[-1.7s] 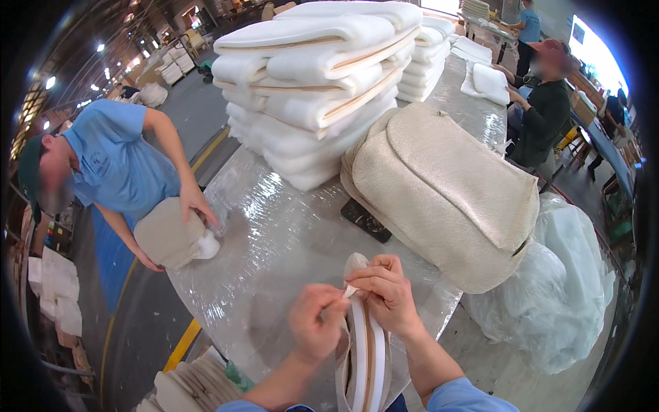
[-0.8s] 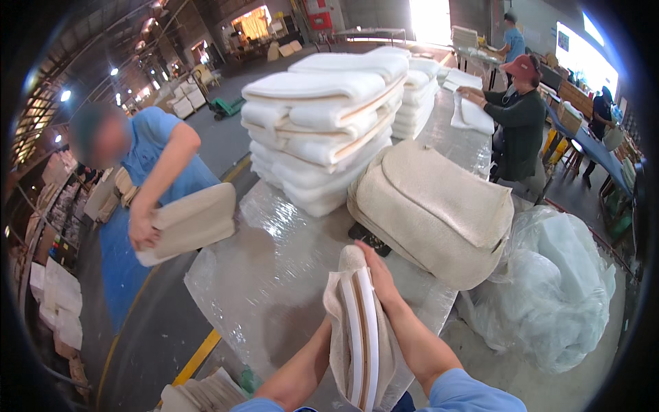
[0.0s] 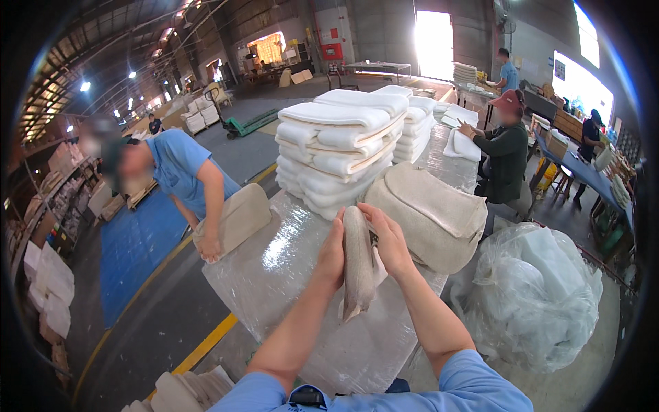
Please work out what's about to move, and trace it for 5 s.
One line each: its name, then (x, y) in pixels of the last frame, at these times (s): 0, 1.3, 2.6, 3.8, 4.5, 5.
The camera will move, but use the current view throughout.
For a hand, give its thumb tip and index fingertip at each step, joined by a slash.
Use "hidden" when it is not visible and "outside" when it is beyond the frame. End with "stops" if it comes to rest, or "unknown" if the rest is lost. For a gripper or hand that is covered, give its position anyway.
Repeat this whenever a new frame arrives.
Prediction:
beige fabric-covered padded panel: (359, 263) (364, 310) (356, 275) (321, 312) (307, 317) (310, 328)
left hand: (335, 218)/(350, 208) (329, 261)/(342, 239) (357, 280)/(350, 268) (289, 304)/(295, 272) (280, 291)/(284, 268) (273, 282)/(289, 261)
right hand: (374, 211)/(358, 204) (348, 246)/(337, 245) (361, 284)/(366, 261) (358, 282)/(338, 270) (319, 284)/(304, 261) (310, 268)/(298, 248)

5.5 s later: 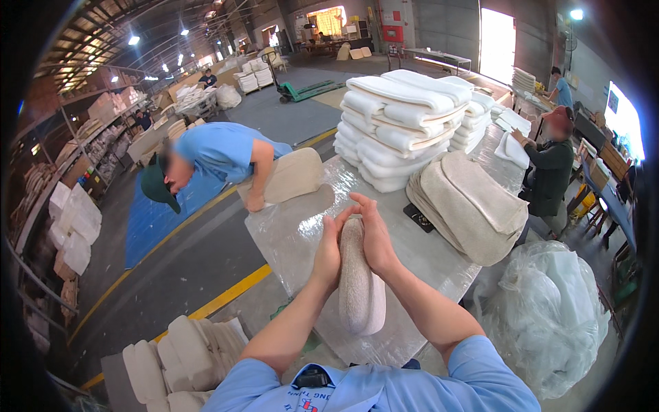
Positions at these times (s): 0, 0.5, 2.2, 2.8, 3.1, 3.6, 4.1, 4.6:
beige fabric-covered padded panel: (358, 278) (359, 273) (367, 276) (372, 281) (364, 277) (378, 277) (377, 247) (391, 263)
left hand: (326, 215)/(356, 206) (330, 228)/(343, 215) (351, 247)/(344, 223) (347, 249)/(340, 228) (343, 206)/(344, 201) (356, 209)/(358, 197) (353, 189)/(367, 205) (376, 233)/(386, 234)
right hand: (370, 204)/(352, 198) (382, 206)/(359, 205) (386, 197)/(356, 191) (371, 210)/(336, 221) (407, 197)/(372, 177) (358, 190)/(359, 170) (380, 294)/(396, 243) (405, 205)/(404, 206)

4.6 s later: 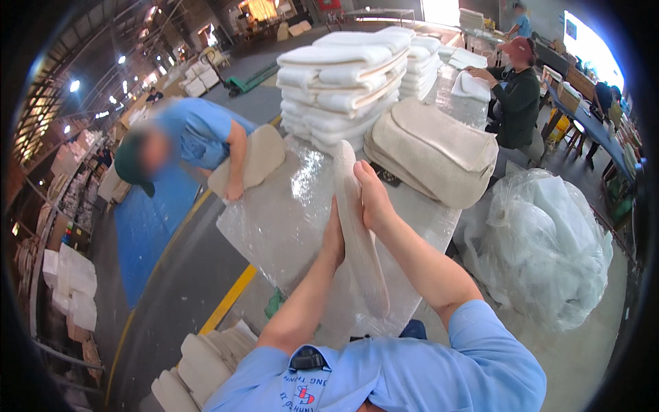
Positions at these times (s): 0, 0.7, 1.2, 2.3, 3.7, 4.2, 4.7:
beige fabric-covered padded panel: (357, 229) (368, 251) (371, 256) (358, 217) (380, 257) (371, 266) (341, 276)
left hand: (333, 203)/(347, 200) (345, 225)/(351, 217) (353, 229)/(354, 221) (350, 248)/(340, 213) (360, 201)/(357, 192) (351, 195)/(352, 199) (310, 197)/(316, 202)
right hand: (354, 167)/(356, 167) (372, 218)/(366, 210) (371, 234)/(365, 227) (383, 194)/(355, 190) (382, 203)/(382, 203) (361, 208)/(361, 206) (389, 258)/(373, 255)

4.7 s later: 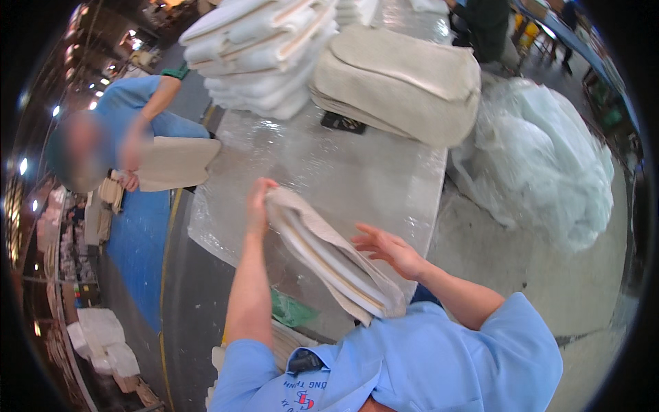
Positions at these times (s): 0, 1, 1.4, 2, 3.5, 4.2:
beige fabric-covered padded panel: (329, 257) (346, 256) (358, 254) (368, 240) (388, 226) (379, 218)
left hand: (267, 179)/(278, 182) (329, 329)/(304, 314) (360, 332)/(337, 302) (394, 314)/(362, 292) (332, 157)/(337, 161) (335, 156)/(331, 155)
right hand: (377, 233)/(358, 230) (376, 142)/(363, 149) (371, 174)/(358, 153) (342, 161)/(334, 157) (346, 148)/(342, 145) (337, 163)/(328, 157)

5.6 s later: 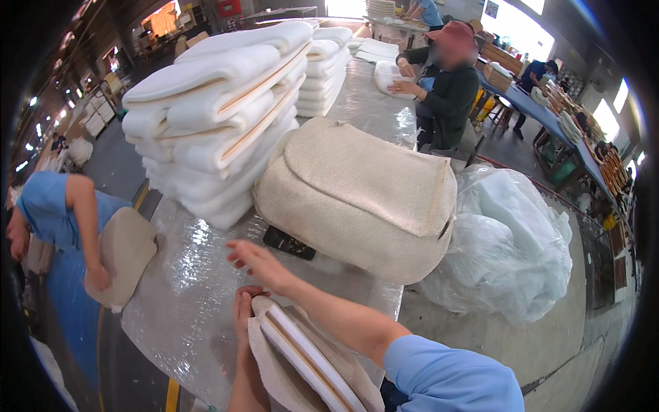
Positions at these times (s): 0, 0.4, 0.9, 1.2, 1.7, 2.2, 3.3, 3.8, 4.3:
beige fabric-covered padded panel: (309, 366) (299, 364) (300, 362) (306, 365) (306, 369) (292, 380) (310, 364) (302, 366) (304, 363)
left hand: (240, 292)/(258, 290) (229, 273)/(244, 268) (238, 264)/(247, 263) (246, 268)/(243, 263) (256, 278)/(247, 262) (250, 273)/(246, 262) (260, 311)/(259, 303) (263, 319)/(259, 322) (237, 279)/(257, 268)
right hand: (239, 243)/(227, 246) (229, 271)/(218, 259) (242, 280)/(238, 248) (246, 282)/(243, 252) (226, 261)/(225, 218) (101, 186)/(109, 167) (271, 300)/(271, 300) (266, 311)/(257, 307) (269, 321)/(264, 320)

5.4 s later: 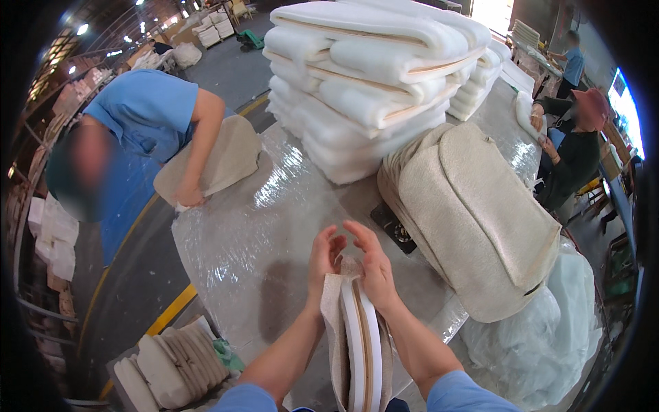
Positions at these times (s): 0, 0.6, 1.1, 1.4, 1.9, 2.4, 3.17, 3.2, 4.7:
beige fabric-covered padded panel: (357, 345) (365, 344) (363, 344) (358, 343) (357, 332) (377, 311) (367, 332) (366, 335) outside
left hand: (323, 236)/(333, 228) (347, 285)/(345, 281) (343, 279)/(342, 280) (345, 235)/(363, 248) (335, 266)/(354, 259) (324, 252)/(336, 192) (382, 349)/(331, 262) (387, 363)/(332, 272) outside/(304, 408)
right hand: (366, 254)/(353, 221) (356, 280)/(355, 279) (350, 284)/(344, 277) (349, 289)/(345, 287) (371, 223)/(355, 220) (418, 218)/(384, 172) (416, 285)/(398, 235) (423, 282)/(400, 236) outside

